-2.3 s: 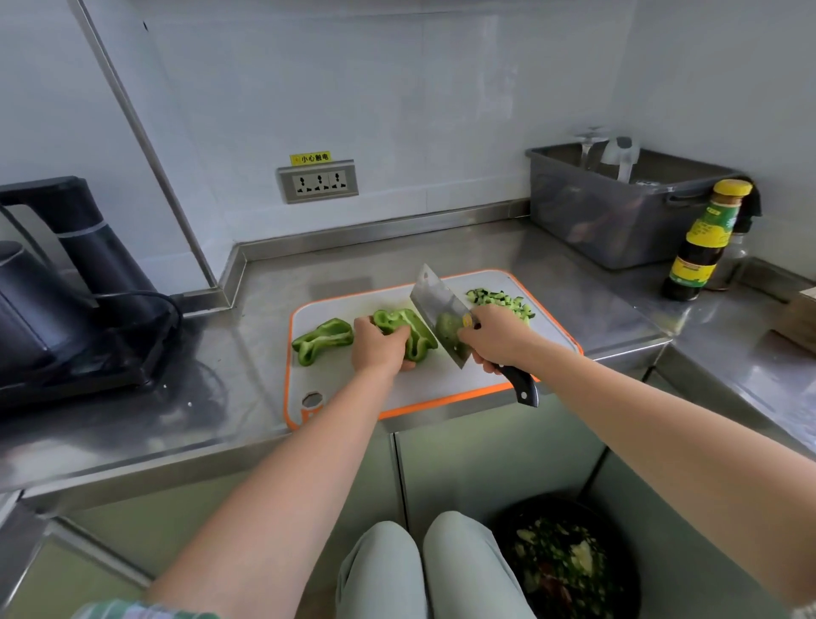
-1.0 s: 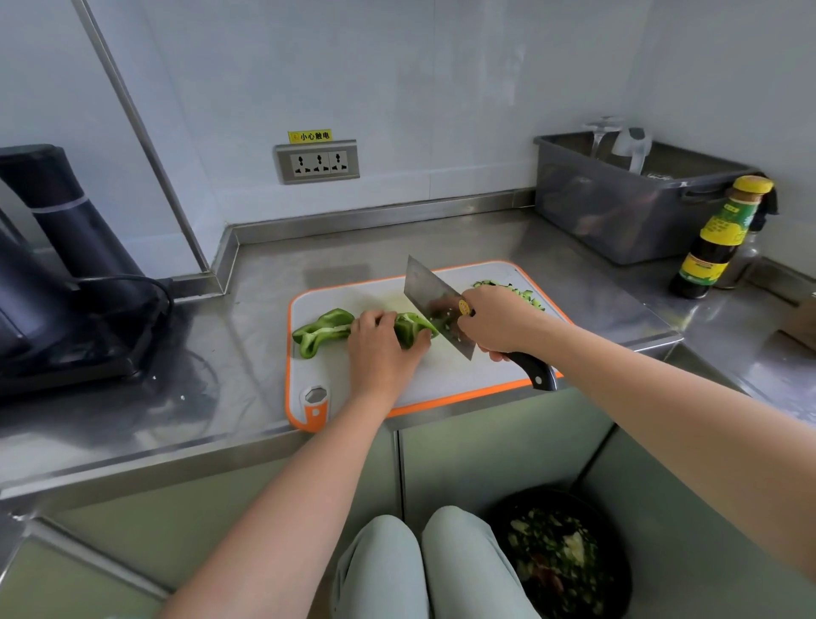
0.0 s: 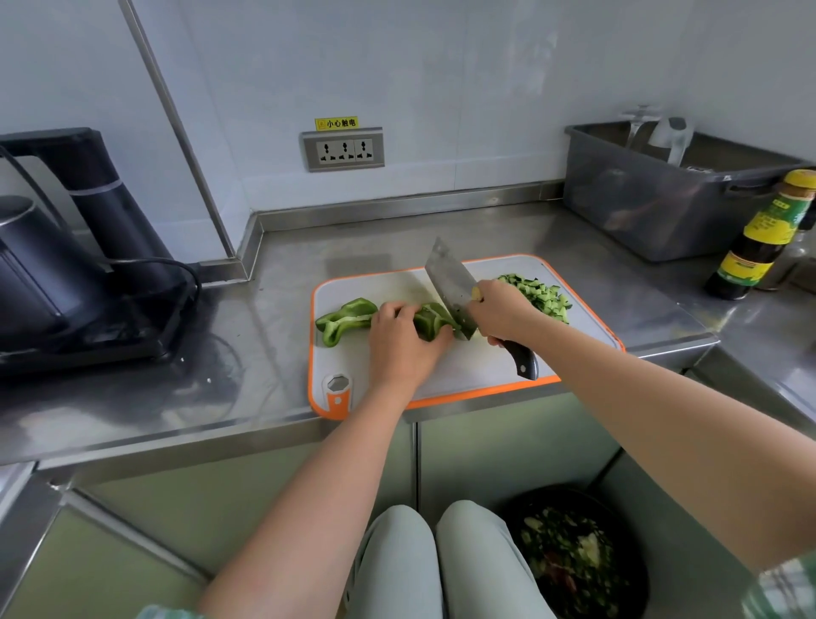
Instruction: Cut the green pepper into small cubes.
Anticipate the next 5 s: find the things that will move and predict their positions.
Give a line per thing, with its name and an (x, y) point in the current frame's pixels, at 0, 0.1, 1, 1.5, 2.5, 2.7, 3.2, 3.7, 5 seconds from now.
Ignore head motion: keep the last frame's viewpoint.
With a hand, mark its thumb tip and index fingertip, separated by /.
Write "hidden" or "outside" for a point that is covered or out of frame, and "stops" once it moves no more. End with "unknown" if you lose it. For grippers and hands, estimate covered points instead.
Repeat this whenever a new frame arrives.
steel cleaver with black handle: (464, 297) (466, 294) (452, 305) (467, 291) (453, 309) (447, 299) (470, 307) (454, 315) (498, 275)
left hand: (448, 328)/(423, 312) (450, 325)/(423, 312) (448, 326)/(424, 313) (449, 326)/(415, 309) (449, 327)/(418, 310) (448, 330)/(417, 311) (447, 330)/(416, 311) (447, 329)/(418, 314) (403, 327)/(400, 294)
right hand: (486, 308)/(481, 312) (492, 306)/(488, 316) (475, 318)/(473, 325) (482, 301)/(483, 308) (476, 318)/(474, 328) (469, 310)/(466, 315) (496, 314)/(498, 329) (474, 326)/(474, 338) (506, 284)/(499, 293)

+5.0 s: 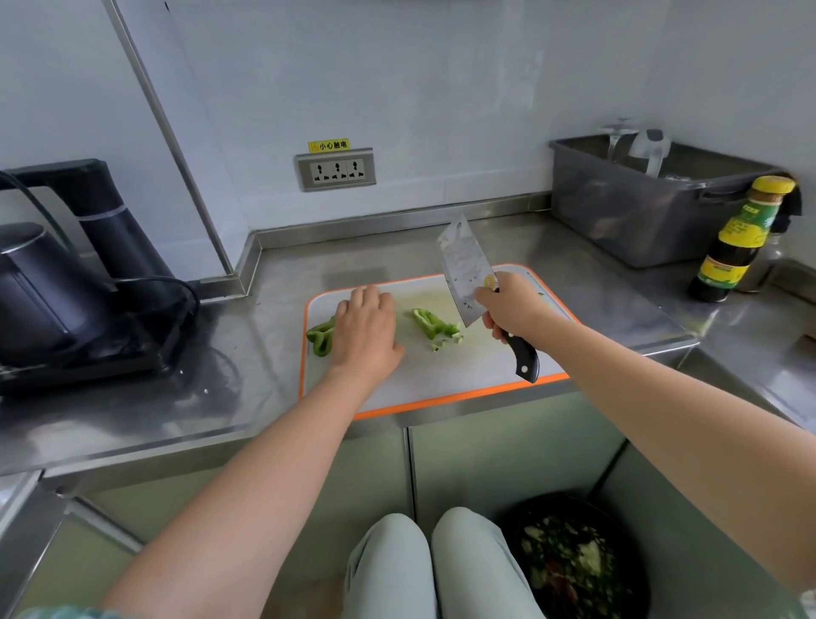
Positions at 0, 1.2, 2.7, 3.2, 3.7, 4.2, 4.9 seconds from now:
steel cleaver with black handle: (478, 283) (503, 302) (508, 308) (496, 317) (477, 308) (466, 308) (473, 315)
left hand: (390, 336)/(387, 304) (421, 316)/(415, 311) (446, 339)/(428, 317) (456, 338)/(439, 312) (442, 329)/(447, 327) stops
right hand: (486, 292)/(480, 301) (511, 309)/(509, 316) (521, 315)/(523, 323) (503, 323)/(516, 334) (495, 306)/(501, 321) (482, 307)/(490, 318) (494, 315)/(496, 326)

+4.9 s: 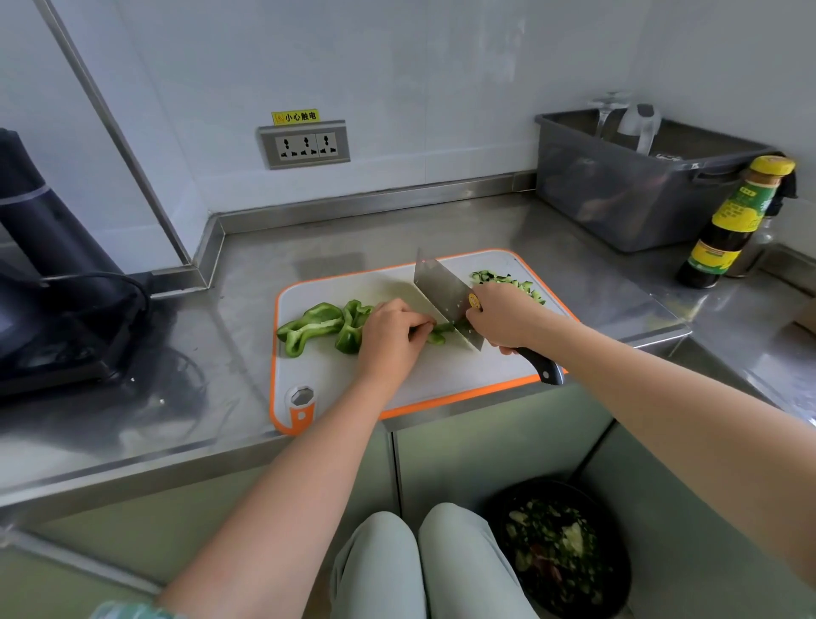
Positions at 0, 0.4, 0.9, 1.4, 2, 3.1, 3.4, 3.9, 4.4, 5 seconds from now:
steel cleaver with black handle: (462, 308) (475, 292) (527, 269) (532, 263) (463, 289) (468, 295) (466, 293) (452, 288) (451, 278) (509, 310)
left hand: (428, 323)/(433, 321) (428, 326)/(432, 320) (469, 319)/(471, 318) (484, 285)/(479, 291) (441, 263)/(455, 276) (451, 258)/(464, 279) (453, 256)/(468, 276) (428, 251)/(440, 274) (431, 249)/(443, 276) (436, 340)/(436, 312)
right hand: (484, 308)/(486, 319) (486, 300)/(487, 307) (530, 280)/(539, 290) (539, 274)/(543, 291) (508, 272)/(490, 256) (478, 272)/(471, 260) (477, 264)/(470, 254) (498, 270)/(485, 256) (468, 315)/(468, 275) (518, 315)/(528, 323)

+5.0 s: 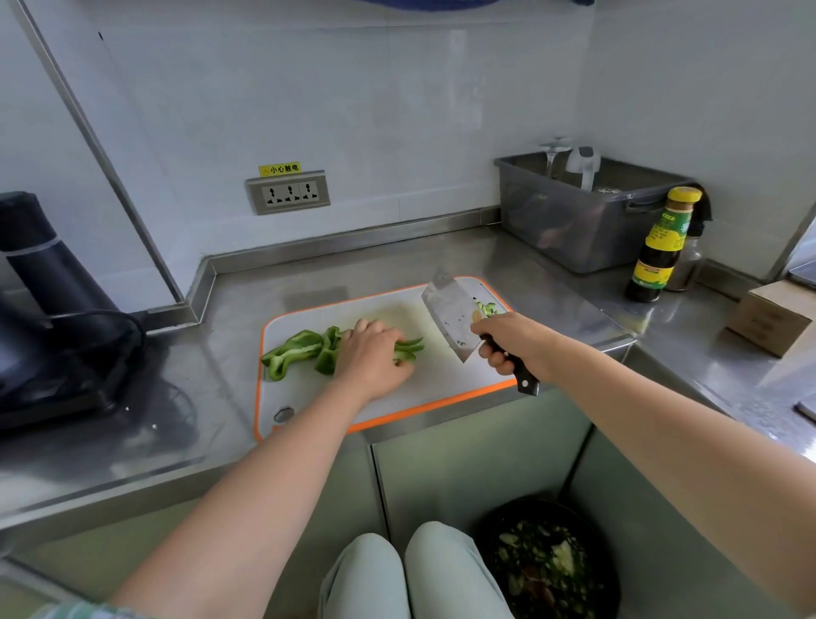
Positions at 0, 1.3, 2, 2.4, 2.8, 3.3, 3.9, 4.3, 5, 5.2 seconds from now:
steel cleaver with black handle: (467, 327) (435, 322) (435, 326) (429, 329) (422, 329) (425, 331) (424, 323) (414, 327) (422, 330) (426, 322)
left hand: (406, 358)/(407, 333) (402, 350)/(398, 334) (404, 349)/(406, 341) (400, 348)/(405, 342) (394, 350)/(402, 352) (399, 345)/(406, 338) (396, 346)/(403, 340) stops
right hand: (475, 331)/(483, 337) (454, 331)/(455, 340) (455, 321)/(457, 330) (454, 327)/(454, 334) (442, 329)/(444, 338) (448, 332)/(450, 342) (445, 324)/(448, 332) (426, 327)/(431, 331) (435, 328)/(441, 338) (440, 321)/(445, 332)

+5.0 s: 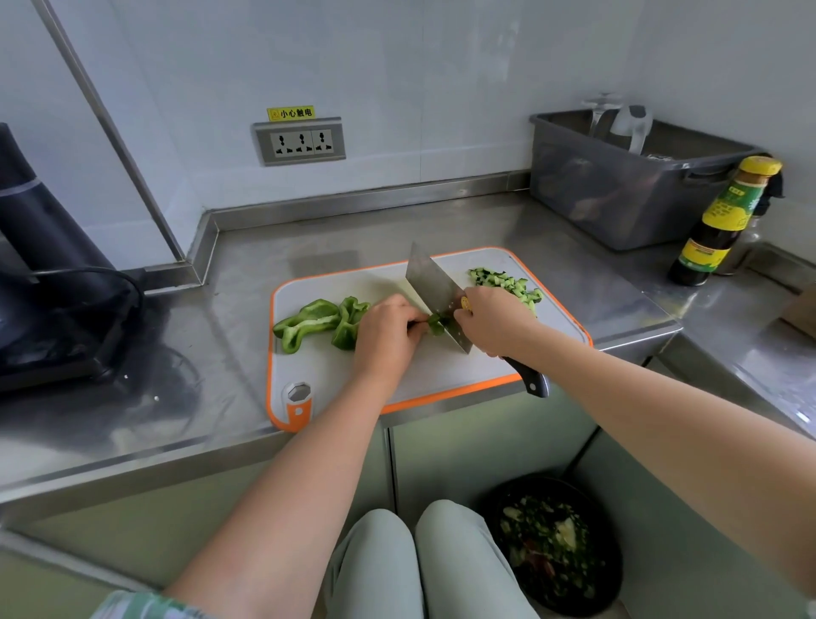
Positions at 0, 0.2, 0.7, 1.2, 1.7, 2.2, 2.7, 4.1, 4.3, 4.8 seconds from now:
left hand: (423, 325)/(429, 320) (421, 325)/(426, 319) (420, 328)/(428, 321) (420, 326)/(425, 328) (417, 330)/(413, 340) (418, 326)/(411, 338) (416, 326)/(411, 336) (413, 328)/(426, 325) stops
right hand: (466, 304)/(472, 316) (472, 297)/(478, 309) (459, 303)/(466, 311) (477, 331)/(471, 334) (474, 336)/(469, 340) (473, 333)/(467, 337) (472, 319)/(466, 327) (472, 313)/(473, 324) stops

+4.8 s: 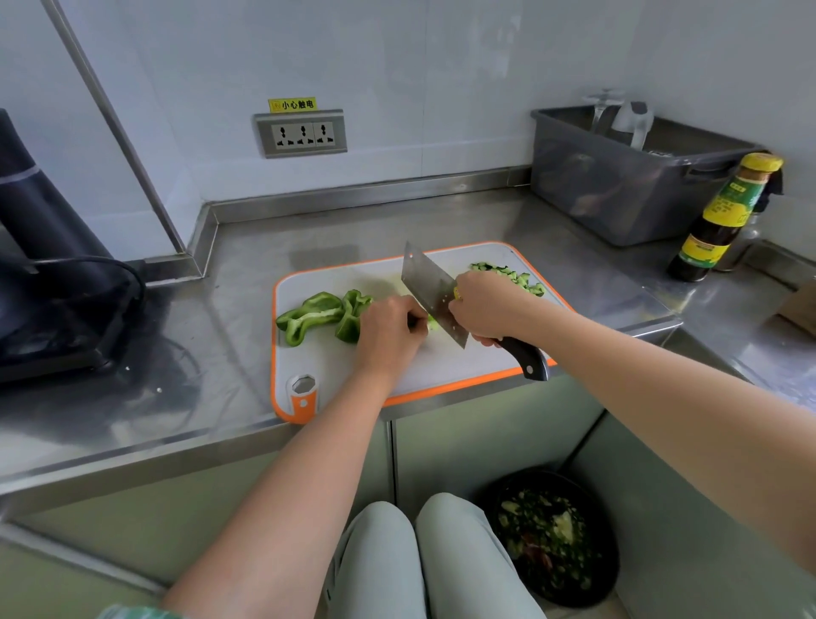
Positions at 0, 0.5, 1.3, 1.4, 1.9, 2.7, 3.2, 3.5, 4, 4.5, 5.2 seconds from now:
left hand: (416, 322)/(425, 321) (420, 322)/(424, 325) (419, 322)/(421, 325) (419, 328)/(424, 325) (418, 327)/(417, 306) (417, 331)/(417, 335) (414, 331)/(414, 335) (413, 331)/(417, 337) (409, 331)/(411, 337) (417, 324)/(419, 329) (413, 325)/(415, 330)
right hand: (473, 306)/(473, 320) (456, 303)/(457, 307) (454, 310)/(459, 320) (460, 308)/(464, 316) (478, 299)/(479, 311) (474, 313)/(476, 324) (470, 299)/(474, 312) (464, 313)/(469, 325) (465, 304)/(466, 318) (453, 300)/(459, 309) (448, 304)/(453, 313)

